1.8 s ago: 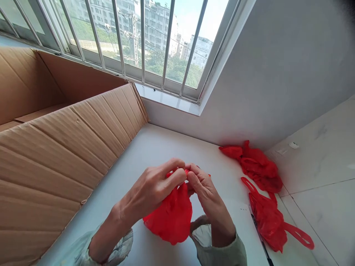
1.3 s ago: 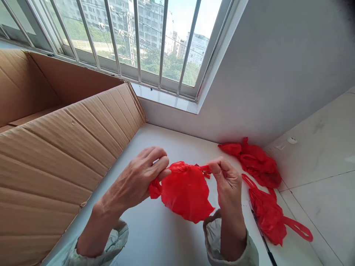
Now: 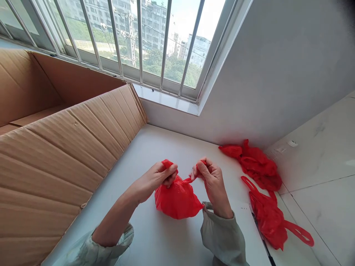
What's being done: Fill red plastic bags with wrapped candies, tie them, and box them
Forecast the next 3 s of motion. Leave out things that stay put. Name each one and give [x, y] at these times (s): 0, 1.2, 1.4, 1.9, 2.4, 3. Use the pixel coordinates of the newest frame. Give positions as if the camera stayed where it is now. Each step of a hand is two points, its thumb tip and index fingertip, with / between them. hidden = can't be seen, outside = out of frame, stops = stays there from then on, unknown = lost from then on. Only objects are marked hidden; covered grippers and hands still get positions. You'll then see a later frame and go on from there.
red plastic bag of candies: [177, 197] [175, 203] [178, 197] [187, 203] [173, 199] [169, 196]
left hand: [181, 167]/[170, 179] [182, 189]/[171, 186] [180, 186]/[169, 182] [169, 186]/[178, 191] [180, 174]/[183, 179] [161, 175]/[158, 184]
right hand: [199, 163]/[199, 172] [191, 197]/[203, 214] [188, 214]/[201, 228] [186, 173]/[177, 172] [186, 178]/[179, 169] [186, 177]/[180, 182]

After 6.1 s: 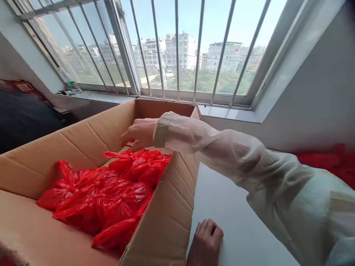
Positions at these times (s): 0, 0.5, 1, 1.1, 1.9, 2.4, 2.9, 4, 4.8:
red plastic bag of candies: outside outside outside outside [282, 201] [284, 199] [289, 209] [298, 208] [310, 216]
right hand: [138, 152]/[130, 147] outside outside outside [276, 205]/[265, 196] [304, 206]/[311, 214] [279, 215]/[276, 212] [304, 209]/[299, 214] [320, 251]/[297, 226]

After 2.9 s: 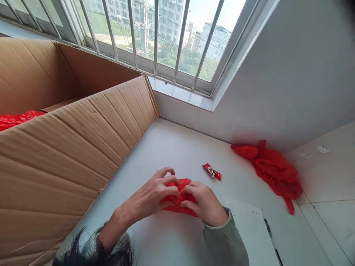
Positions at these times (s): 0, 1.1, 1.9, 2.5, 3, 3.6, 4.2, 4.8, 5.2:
red plastic bag of candies: [179, 197] [180, 194] [193, 199] [178, 203] [178, 196] [179, 191] [181, 192] [188, 194] [183, 190]
left hand: [177, 197]/[179, 201] [163, 207]/[163, 216] [175, 200]/[170, 203] [145, 215]/[146, 213] [155, 211]/[160, 189] [166, 191]/[167, 180] [167, 189]/[167, 184] [167, 187]/[163, 191] [168, 184]/[168, 176]
right hand: [184, 199]/[182, 196] [197, 194]/[192, 199] [201, 226]/[195, 207] [201, 205]/[219, 231] [201, 212]/[195, 190] [187, 200]/[179, 185] [187, 199]/[184, 196] [207, 194]/[204, 195] [188, 197]/[185, 185]

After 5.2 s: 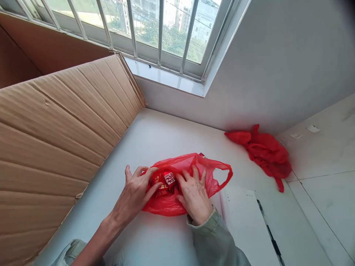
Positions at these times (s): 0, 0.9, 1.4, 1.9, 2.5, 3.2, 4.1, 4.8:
red plastic bag of candies: [176, 185] [179, 186] [182, 186] [185, 188] [180, 188] [170, 186] [171, 189] [181, 187]
small red candy with gold print: hidden hidden hidden [197, 200] [199, 200] hidden hidden [212, 165]
left hand: [158, 181]/[158, 172] [163, 194]/[168, 186] [164, 204]/[168, 194] [165, 206]/[173, 177] [160, 194]/[168, 173] [130, 178]/[145, 174] [141, 186]/[161, 169] [150, 188]/[158, 165]
right hand: [182, 191]/[178, 179] [180, 189]/[176, 178] [194, 191]/[186, 177] [202, 196]/[199, 200] [200, 205]/[198, 199] [205, 160]/[203, 158] [189, 195]/[176, 187] [208, 191]/[202, 195]

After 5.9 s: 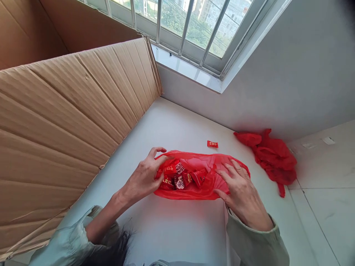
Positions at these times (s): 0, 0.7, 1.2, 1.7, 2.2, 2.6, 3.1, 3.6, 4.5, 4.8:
red plastic bag of candies: [193, 175] [190, 177] [192, 180] [190, 181] [189, 181] [191, 181] [193, 180] [195, 180] [196, 183] [197, 184]
long red candy with black and white label: hidden hidden [222, 175] [221, 173] [203, 186] [208, 187] [211, 186] [214, 186] stops
dark red candy packet with gold characters: [167, 183] [167, 183] [167, 183] [167, 183] [167, 183] [167, 183] [167, 183] [167, 183] [167, 183] [169, 189]
left hand: [158, 172]/[174, 160] [161, 172]/[179, 158] [155, 174]/[182, 161] [156, 173]/[178, 156] [155, 176]/[180, 159] [157, 174]/[176, 157] [158, 177]/[178, 156] [155, 173]/[175, 151] [157, 177]/[178, 153] [157, 177]/[178, 153]
right hand: [219, 187]/[213, 172] [198, 184]/[199, 172] [215, 179]/[210, 170] [212, 176]/[206, 167] [198, 189]/[195, 179] [212, 189]/[204, 176] [208, 189]/[196, 170] [185, 189]/[179, 183] [174, 190]/[174, 191] [171, 197]/[171, 189]

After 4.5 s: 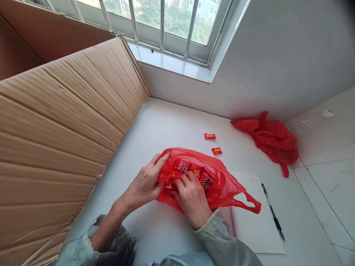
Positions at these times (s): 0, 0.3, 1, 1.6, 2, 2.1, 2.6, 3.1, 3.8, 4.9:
red plastic bag of candies: [195, 179] [196, 180] [193, 180] [191, 180] [190, 181] [189, 181] [189, 180] [186, 169] [180, 187] [172, 173]
long red candy with black and white label: [207, 182] [207, 182] [207, 182] [207, 182] [207, 182] [207, 182] [207, 182] [204, 177] [205, 200] hidden
dark red candy packet with gold characters: [169, 186] [170, 188] [182, 182] [190, 195] [230, 161] stops
left hand: [156, 178]/[173, 152] [156, 179]/[173, 152] [152, 178]/[172, 152] [153, 180]/[173, 153] [158, 181]/[180, 160] [159, 181]/[180, 160] [164, 176]/[175, 163] [142, 145]/[156, 145] [128, 165]/[121, 166] [174, 171]/[174, 166]
right hand: [176, 188]/[176, 189] [174, 195]/[172, 187] [190, 177]/[185, 177] [210, 190]/[198, 183] [236, 153]/[235, 149] [240, 155]/[238, 151] [237, 196]/[230, 187] [249, 159]/[242, 156] [260, 155]/[262, 142] [192, 155]/[187, 155]

